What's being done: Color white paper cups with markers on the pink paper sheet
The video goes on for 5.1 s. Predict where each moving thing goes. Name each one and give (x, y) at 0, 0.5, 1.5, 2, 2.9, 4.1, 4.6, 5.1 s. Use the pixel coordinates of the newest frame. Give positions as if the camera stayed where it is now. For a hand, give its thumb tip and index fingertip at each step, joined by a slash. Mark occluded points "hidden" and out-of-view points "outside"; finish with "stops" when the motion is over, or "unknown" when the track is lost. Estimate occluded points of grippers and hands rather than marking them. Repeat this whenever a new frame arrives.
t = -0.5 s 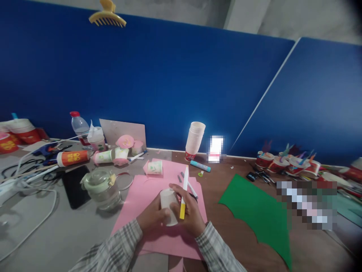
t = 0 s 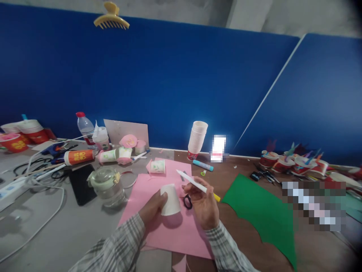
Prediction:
white paper cup: (170, 200) (170, 201) (167, 197) (168, 197) (165, 197) stops
white marker with yellow end: (199, 186) (195, 193) (198, 199) (197, 199) (197, 199) (198, 201) stops
left hand: (167, 193)/(174, 192) (168, 194)/(175, 192) (163, 189)/(170, 190) (164, 189)/(169, 191) (165, 192)/(168, 188) (160, 186)/(165, 187) stops
right hand: (210, 189)/(197, 180) (199, 189)/(191, 190) (187, 197)/(184, 199) (185, 197)/(184, 202) (184, 196)/(182, 201) (184, 196)/(181, 202) (184, 197)/(181, 202) (182, 199)/(179, 202)

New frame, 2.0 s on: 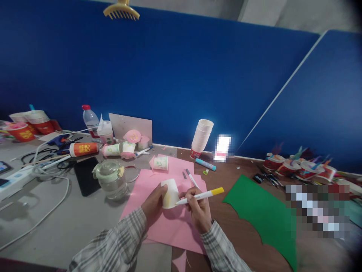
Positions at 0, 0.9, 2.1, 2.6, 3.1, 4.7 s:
white marker with yellow end: (200, 196) (200, 197) (200, 199) (201, 199) (199, 200) (197, 204)
left hand: (166, 185)/(171, 187) (168, 188)/(171, 184) (162, 182)/(168, 183) stops
right hand: (187, 194)/(187, 199) (187, 193)/(184, 198) (187, 193)/(184, 199) (187, 194)/(183, 198) (185, 195)/(181, 199) (182, 199)/(178, 202)

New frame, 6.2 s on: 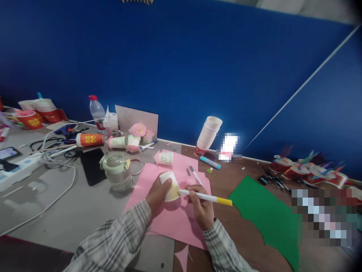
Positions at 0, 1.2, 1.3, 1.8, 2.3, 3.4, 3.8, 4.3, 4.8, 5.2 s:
right hand: (190, 191)/(187, 193) (195, 187)/(191, 190) (194, 187)/(191, 191) (194, 187)/(191, 190) (195, 187)/(192, 190) (198, 186)/(194, 189) (204, 185)/(195, 182) (192, 184)/(188, 181) (190, 186)/(186, 185) (189, 189)/(184, 189)

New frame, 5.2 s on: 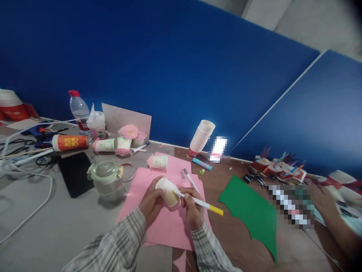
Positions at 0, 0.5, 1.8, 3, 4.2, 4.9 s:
white paper cup: (168, 192) (168, 191) (168, 190) (167, 188) (164, 186) (163, 185)
white marker with yellow end: (199, 202) (199, 203) (198, 204) (193, 210) (197, 206) (194, 208)
left hand: (165, 192)/(164, 177) (165, 193)/(165, 177) (164, 191)/(164, 176) (164, 189)/(162, 175) (161, 185)/(158, 173) (160, 182)/(157, 172)
right hand: (186, 194)/(181, 194) (186, 194)/(181, 194) (185, 194)/(181, 195) (179, 199)/(175, 197) (183, 196)/(179, 197) (180, 197)/(175, 198)

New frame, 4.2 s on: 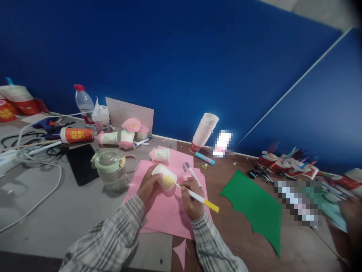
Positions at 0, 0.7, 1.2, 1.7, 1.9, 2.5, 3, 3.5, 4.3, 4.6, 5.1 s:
white marker with yellow end: (197, 197) (194, 199) (191, 201) (190, 202) (190, 202) (193, 201) (198, 198) (198, 198) (197, 197) stops
right hand: (184, 187)/(179, 188) (181, 189)/(176, 189) (178, 189)/(173, 188) (176, 191)/(172, 187) (177, 189)/(173, 187) (179, 190)/(175, 188) (183, 188)/(179, 186) stops

